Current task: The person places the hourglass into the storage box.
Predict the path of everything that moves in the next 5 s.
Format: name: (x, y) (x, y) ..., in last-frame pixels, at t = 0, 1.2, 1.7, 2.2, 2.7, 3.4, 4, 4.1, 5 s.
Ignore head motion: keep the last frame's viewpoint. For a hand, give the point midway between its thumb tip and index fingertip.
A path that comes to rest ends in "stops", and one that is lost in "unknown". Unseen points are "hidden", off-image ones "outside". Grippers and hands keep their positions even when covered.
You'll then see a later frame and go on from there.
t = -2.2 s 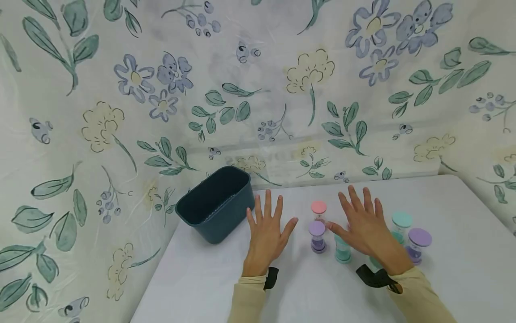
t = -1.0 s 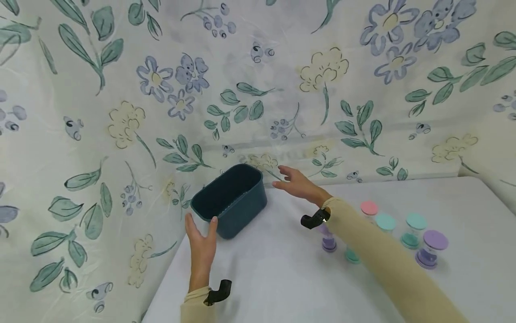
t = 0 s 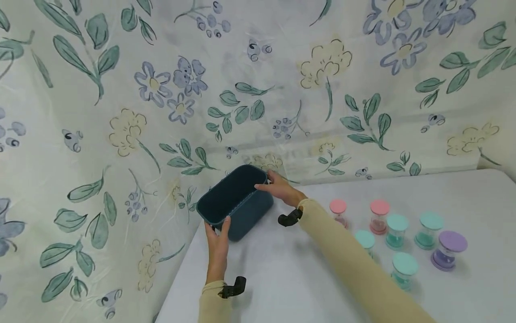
dark teal storage box: (235, 202) (240, 206) (245, 209) (252, 215) (256, 215) (258, 216) (266, 222) (268, 223) (282, 230)
left hand: (205, 213) (210, 217) (215, 222) (224, 228) (207, 222) (214, 223) (224, 233) (227, 234) (243, 243)
right hand: (250, 177) (253, 186) (259, 190) (268, 194) (272, 194) (277, 189) (282, 188) (284, 188) (295, 190)

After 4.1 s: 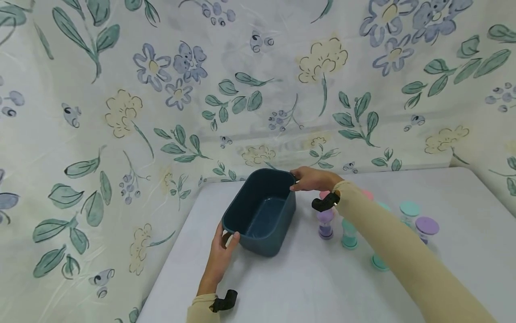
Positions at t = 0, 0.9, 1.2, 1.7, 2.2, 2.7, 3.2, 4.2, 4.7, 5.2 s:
dark teal storage box: (260, 212) (275, 218) stops
left hand: (220, 222) (237, 230) (233, 223) (234, 221) (237, 225) (238, 225) (241, 228) stops
right hand: (277, 179) (288, 181) (289, 181) (289, 182) (288, 182) (291, 182) (313, 177) (416, 213) (410, 224) (409, 224)

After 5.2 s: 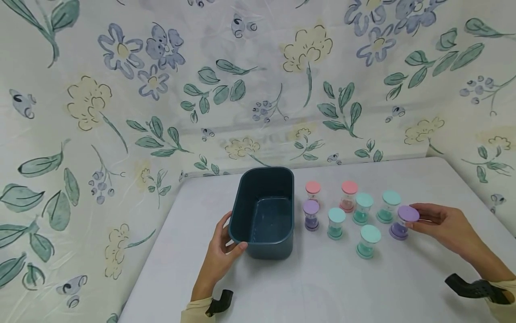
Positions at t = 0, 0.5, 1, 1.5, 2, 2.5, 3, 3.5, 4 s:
purple hourglass: (402, 223) (408, 218) (404, 209) (395, 203) (369, 194) (333, 189) (300, 180) (279, 174) (266, 177)
right hand: (391, 215) (397, 208) (393, 197) (385, 190) (359, 182) (321, 177) (288, 168) (264, 163) (251, 168)

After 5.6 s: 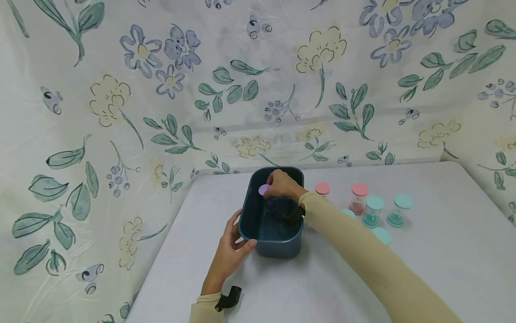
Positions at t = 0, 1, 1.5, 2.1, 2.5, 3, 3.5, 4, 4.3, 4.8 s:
right hand: (253, 192) (261, 170) (295, 166) (355, 168) (388, 177) (395, 195) (389, 201) stops

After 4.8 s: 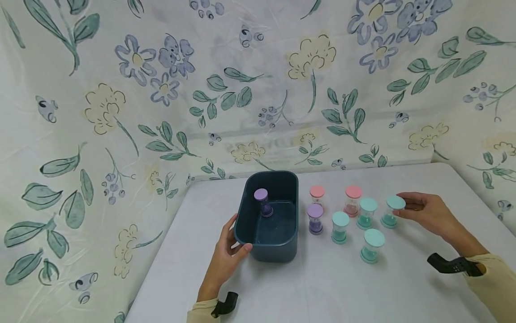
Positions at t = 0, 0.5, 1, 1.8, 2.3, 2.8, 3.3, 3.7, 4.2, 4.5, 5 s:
mint green hourglass: (392, 212) (394, 209) (396, 204) (392, 195) (388, 187) (370, 182) (348, 179) (325, 176) (304, 176) (295, 177) (283, 181)
right hand: (379, 203) (382, 199) (382, 195) (378, 183) (374, 175) (356, 170) (334, 167) (311, 164) (289, 165) (280, 167) (267, 172)

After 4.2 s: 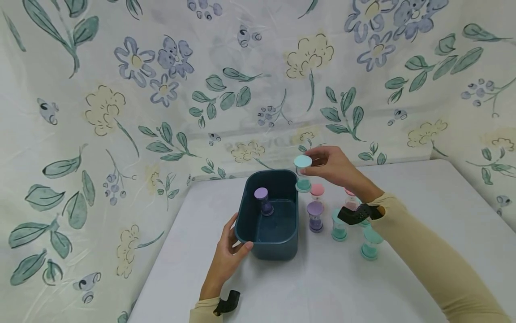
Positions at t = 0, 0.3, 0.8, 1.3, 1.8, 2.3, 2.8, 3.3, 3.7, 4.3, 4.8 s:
mint green hourglass: (303, 174) (294, 176) (282, 180) (279, 186) (277, 191) (279, 195) (280, 199) (281, 203) stops
right hand: (289, 164) (280, 166) (266, 171) (261, 176) (260, 182) (261, 189) (262, 194) (264, 195) (264, 196) (256, 186) (285, 176)

